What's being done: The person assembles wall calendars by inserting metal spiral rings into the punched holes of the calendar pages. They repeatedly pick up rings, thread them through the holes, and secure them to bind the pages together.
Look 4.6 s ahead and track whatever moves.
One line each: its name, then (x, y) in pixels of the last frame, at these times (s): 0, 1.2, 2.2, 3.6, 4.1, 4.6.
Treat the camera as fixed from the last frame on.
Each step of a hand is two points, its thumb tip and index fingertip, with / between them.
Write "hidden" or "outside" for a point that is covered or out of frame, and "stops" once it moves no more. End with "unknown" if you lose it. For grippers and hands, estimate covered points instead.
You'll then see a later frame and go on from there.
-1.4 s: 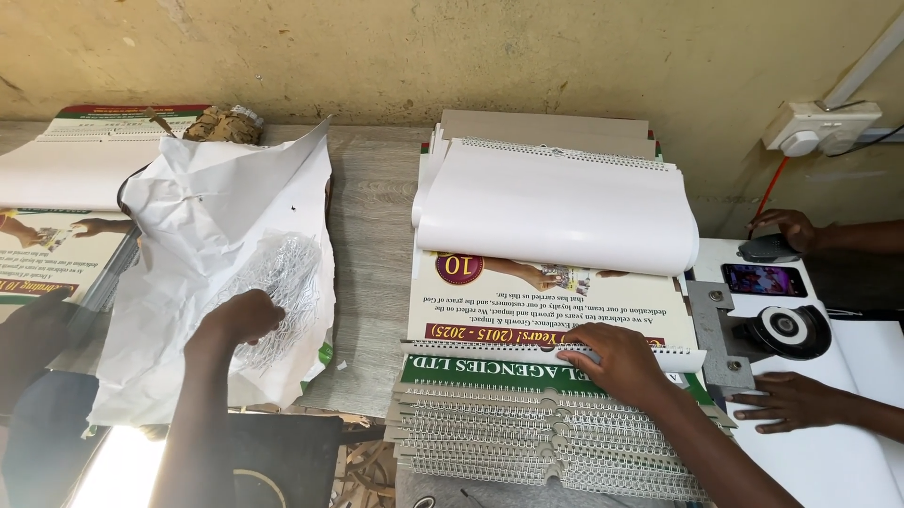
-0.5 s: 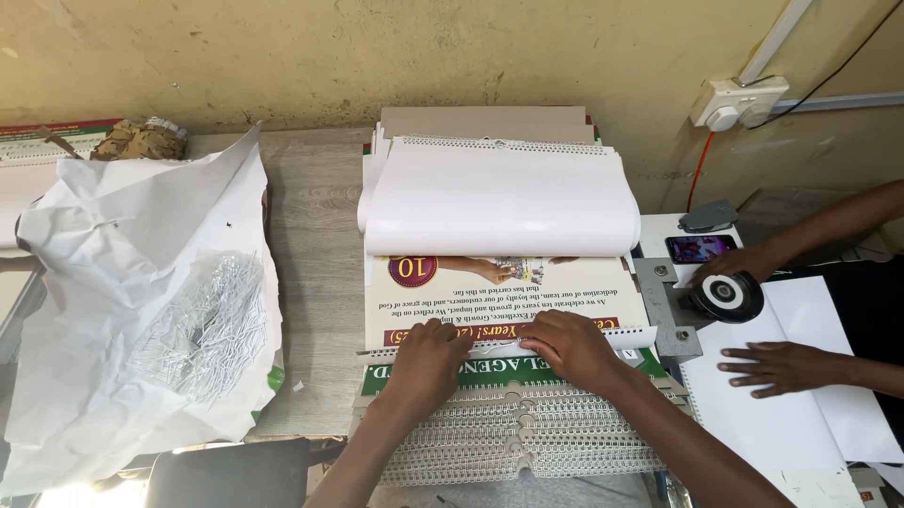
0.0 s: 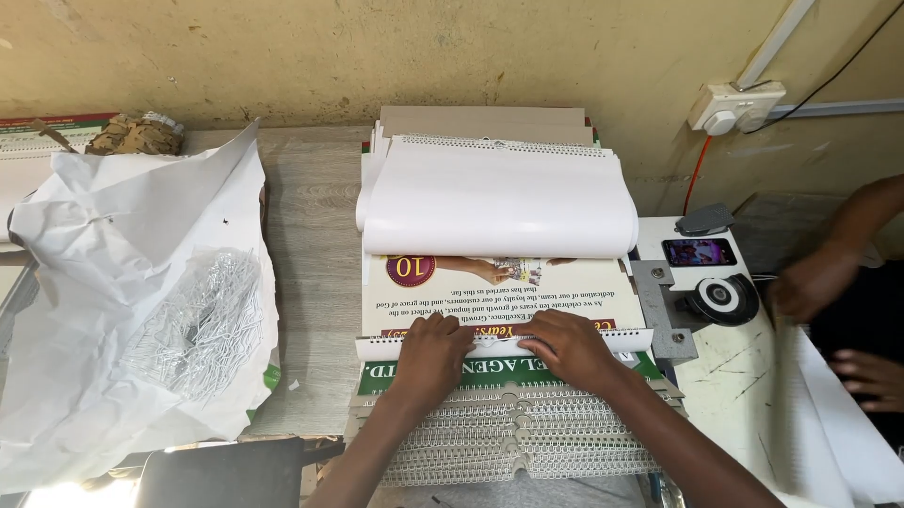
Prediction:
metal wire hanger: (493, 336) (510, 336) (512, 342) (492, 346) (481, 339) hidden
left hand: (469, 342)/(469, 346) (495, 335)/(489, 337) (501, 344)/(498, 351) (488, 349)/(485, 345) (473, 353)/(472, 348) (413, 331)/(409, 317)
right hand: (518, 342)/(514, 335) (522, 341)/(518, 335) (520, 349)/(517, 343) (501, 345)/(499, 347) (498, 350)/(495, 341) (494, 303)/(488, 302)

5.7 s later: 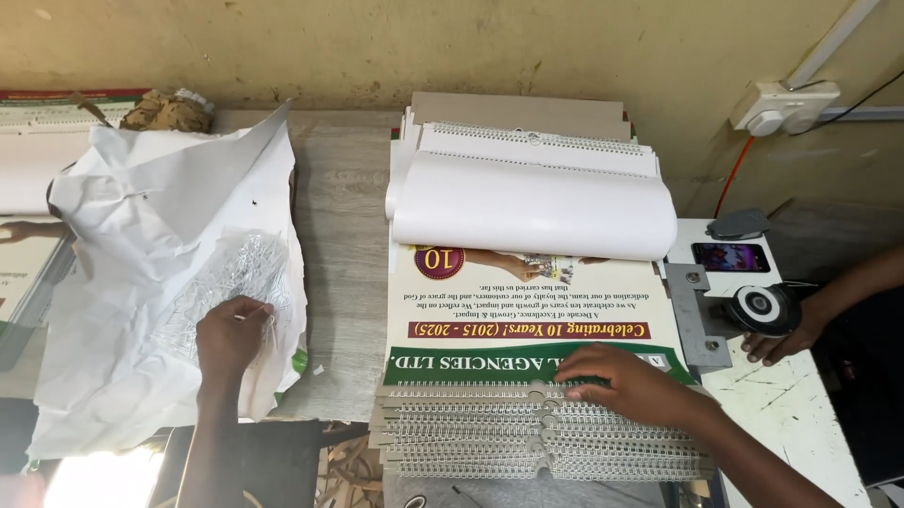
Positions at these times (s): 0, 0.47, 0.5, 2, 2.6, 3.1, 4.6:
metal wire hanger: (268, 316) (246, 299) (243, 299) (515, 316) (543, 315) (547, 316) (548, 345)
left hand: (267, 307)/(269, 316) (230, 296)/(235, 296) (226, 294)/(230, 294) (508, 317)/(510, 319) (521, 321)/(532, 315) (532, 320)/(538, 319) (532, 349)/(539, 353)
right hand: (568, 397)/(552, 381) (561, 379)/(550, 367) (562, 372)/(550, 361) (557, 360)/(545, 339) (560, 314)/(556, 317) (559, 316)/(554, 324) (555, 353)/(550, 346)

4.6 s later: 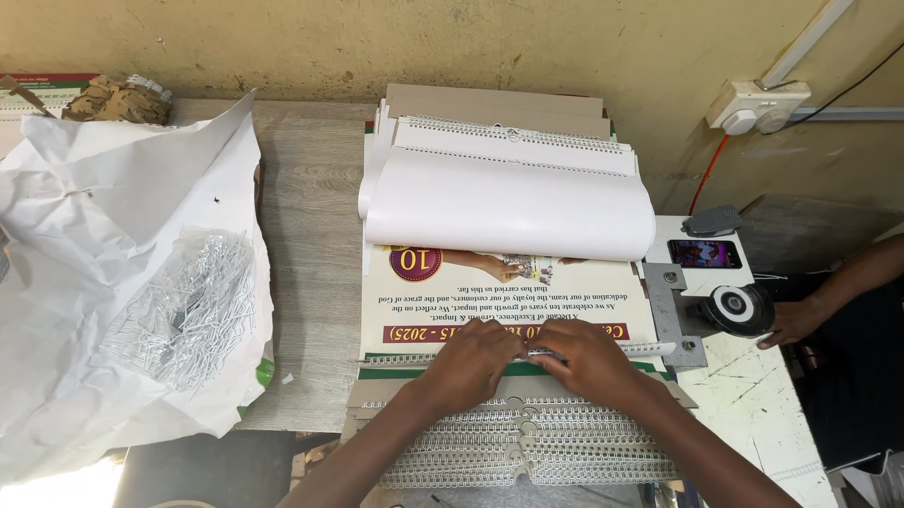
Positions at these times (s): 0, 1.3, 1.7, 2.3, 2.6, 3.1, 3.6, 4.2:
metal wire hanger: (527, 351) (536, 353) (536, 350) (534, 348) (523, 349) (536, 347) (523, 338) (501, 330)
left hand: (510, 356)/(517, 360) (521, 359)/(514, 359) (520, 354)/(512, 355) (509, 352)/(513, 355) (512, 348)/(508, 351) (515, 350)/(517, 353) (498, 346)/(498, 340) (496, 333)/(498, 331)
right hand: (534, 360)/(529, 353) (554, 353)/(549, 353) (554, 354)/(548, 352) (547, 358)/(536, 343) (531, 348)/(526, 347) (550, 350)/(544, 348) (544, 348)/(523, 338) (517, 329)/(514, 336)

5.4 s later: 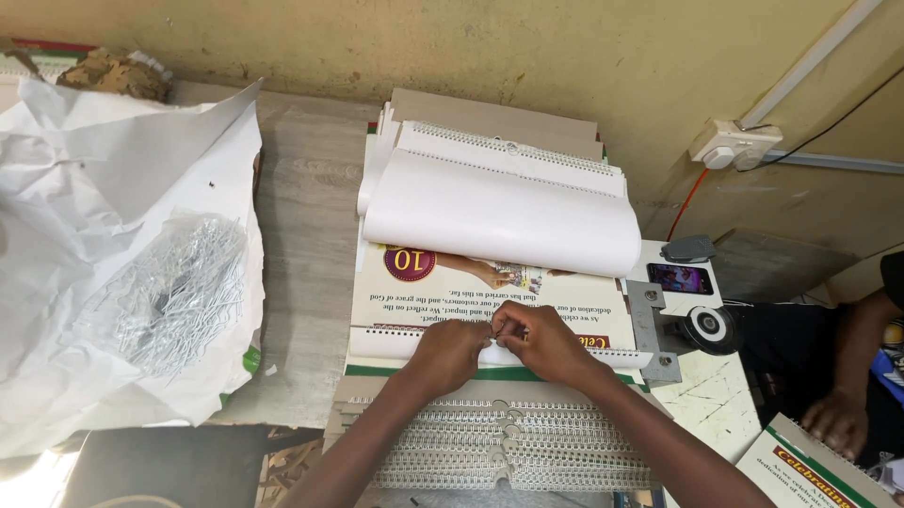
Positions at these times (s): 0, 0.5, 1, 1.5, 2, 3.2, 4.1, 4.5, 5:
punched calendar pages: (493, 310) (492, 312) (493, 312) (490, 314) (492, 204) (507, 218) stops
punched calendar pages: hidden hidden hidden hidden (477, 313) (512, 331) (517, 324) stops
metal wire hanger: hidden hidden hidden hidden hidden (265, 322) (497, 360) (505, 357) (513, 360)
left hand: (481, 342)/(484, 347) (480, 339)/(481, 338) (485, 339)/(485, 335) (482, 348)/(489, 340) (317, 367)/(317, 343) (285, 310)/(294, 297) (462, 361)/(479, 360) (461, 364)/(481, 361) (488, 359)/(509, 355)
right hand: (503, 344)/(497, 335) (503, 339)/(500, 335) (507, 349)/(506, 345) (510, 353)/(506, 346) (535, 149)/(535, 131) (531, 410)/(520, 391) (523, 367)/(520, 362) (530, 360)/(522, 355) (522, 363)/(518, 360)

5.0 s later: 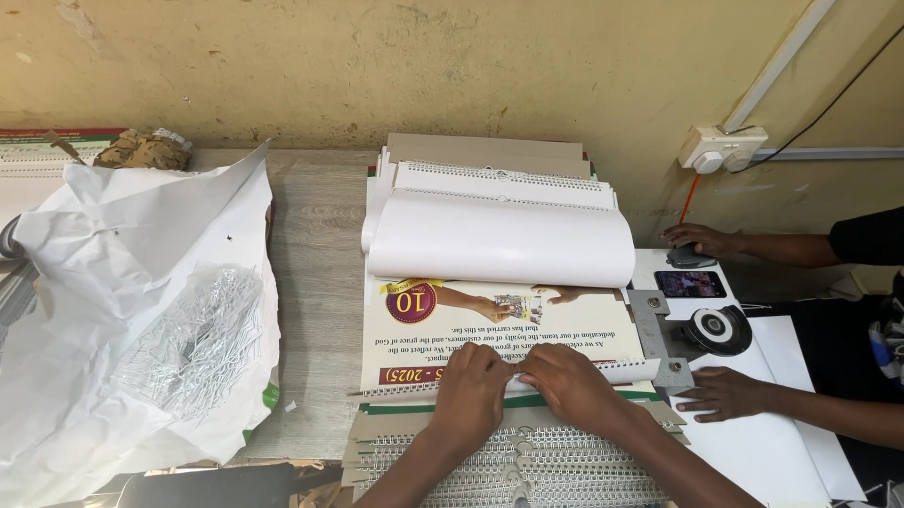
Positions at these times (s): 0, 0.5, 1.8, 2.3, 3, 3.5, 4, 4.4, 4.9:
metal wire hanger: (514, 375) (517, 375) (489, 377) (486, 378) (488, 375) (484, 377) (482, 377) (487, 372) (493, 373)
left hand: (491, 376)/(510, 371) (513, 382)/(501, 359) (488, 384)/(491, 376) (488, 384)/(486, 378) (486, 380)/(490, 375) (487, 383)/(483, 377) (486, 383)/(485, 378) (490, 383)/(491, 372) (488, 372)/(496, 372)
right hand: (523, 377)/(520, 375) (533, 378)/(523, 371) (511, 374)/(506, 383) (519, 379)/(511, 386) (504, 369)/(503, 380) (519, 377)/(494, 381) (522, 378)/(492, 380) (506, 371)/(505, 380) (503, 372)/(504, 376)

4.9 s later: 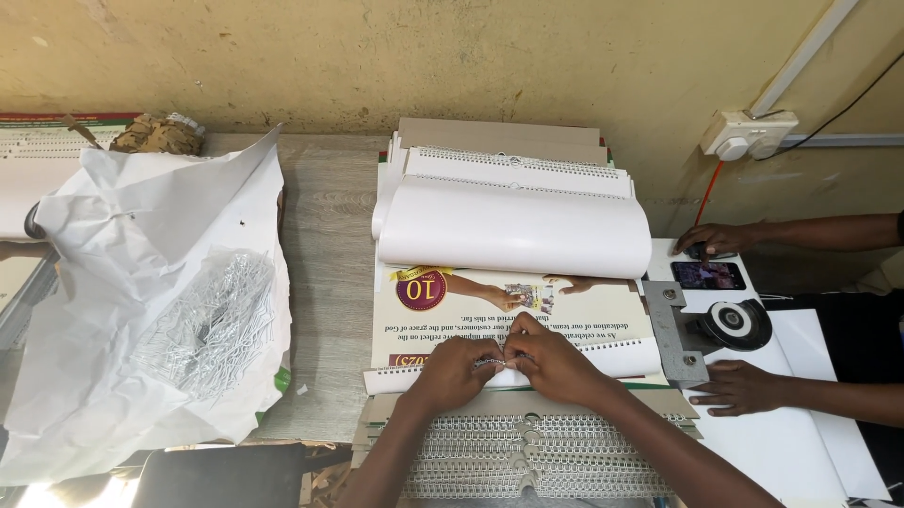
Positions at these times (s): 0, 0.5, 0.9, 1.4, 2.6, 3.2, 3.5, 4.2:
punched calendar pages: (513, 326) (516, 323) (514, 325) (512, 321) (512, 316) (515, 224) stops
punched calendar pages: hidden hidden hidden hidden (441, 335) (441, 335) (515, 329) (539, 330)
metal wire hanger: hidden hidden hidden hidden hidden hidden (218, 318) (220, 280)
left hand: (496, 362)/(504, 362) (496, 365)/(498, 354) (495, 361)/(488, 361) (496, 364)/(491, 362) (347, 347)/(349, 329) (239, 333)/(247, 330) (228, 315)/(235, 310) (223, 282)/(225, 280)
right hand: (512, 362)/(513, 366) (511, 356)/(513, 359) (510, 355)/(513, 358) (520, 356)/(515, 363) (535, 290)/(530, 288) (549, 420)/(529, 395) (559, 420)/(540, 404) (545, 382)/(546, 385)

